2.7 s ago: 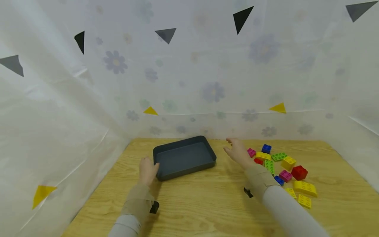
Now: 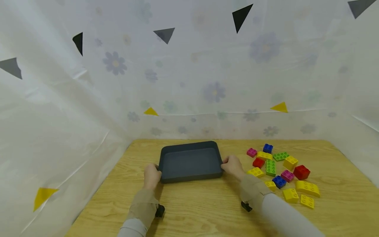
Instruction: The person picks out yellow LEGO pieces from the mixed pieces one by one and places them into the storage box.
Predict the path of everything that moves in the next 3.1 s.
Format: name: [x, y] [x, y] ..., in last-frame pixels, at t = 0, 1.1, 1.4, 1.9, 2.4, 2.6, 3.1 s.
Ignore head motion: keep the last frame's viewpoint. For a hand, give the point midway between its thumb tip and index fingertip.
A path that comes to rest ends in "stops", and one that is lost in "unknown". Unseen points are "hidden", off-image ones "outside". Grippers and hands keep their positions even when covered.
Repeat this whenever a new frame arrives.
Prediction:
dark gray storage tray: [191, 162] [202, 171] [206, 172] [209, 175] stops
left hand: [160, 171] [169, 174] [172, 175] [175, 178] stops
right hand: [225, 166] [240, 181] [244, 184] [248, 188] [249, 187] [250, 175] [259, 173]

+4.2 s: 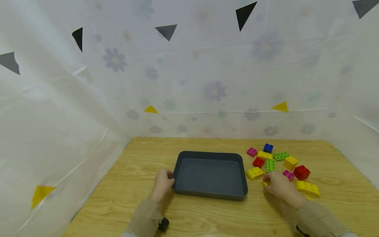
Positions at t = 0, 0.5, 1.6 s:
small yellow LEGO brick: [265, 185] [265, 185] [235, 163]
right hand: [266, 186] [265, 184] [235, 164]

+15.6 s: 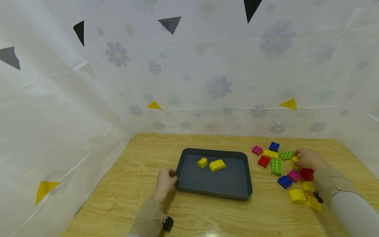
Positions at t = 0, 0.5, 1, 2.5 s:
square yellow LEGO brick: [296, 162] [295, 162] [295, 158] [240, 144]
right hand: [297, 160] [297, 161] [296, 156] [239, 145]

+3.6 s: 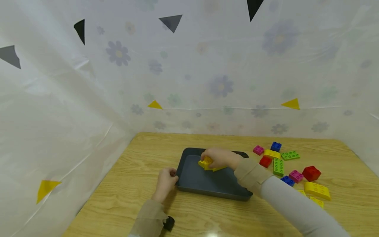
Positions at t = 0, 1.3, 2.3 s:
square yellow LEGO brick: [207, 163] [207, 172] [208, 171]
right hand: [207, 165] [206, 174] [207, 147]

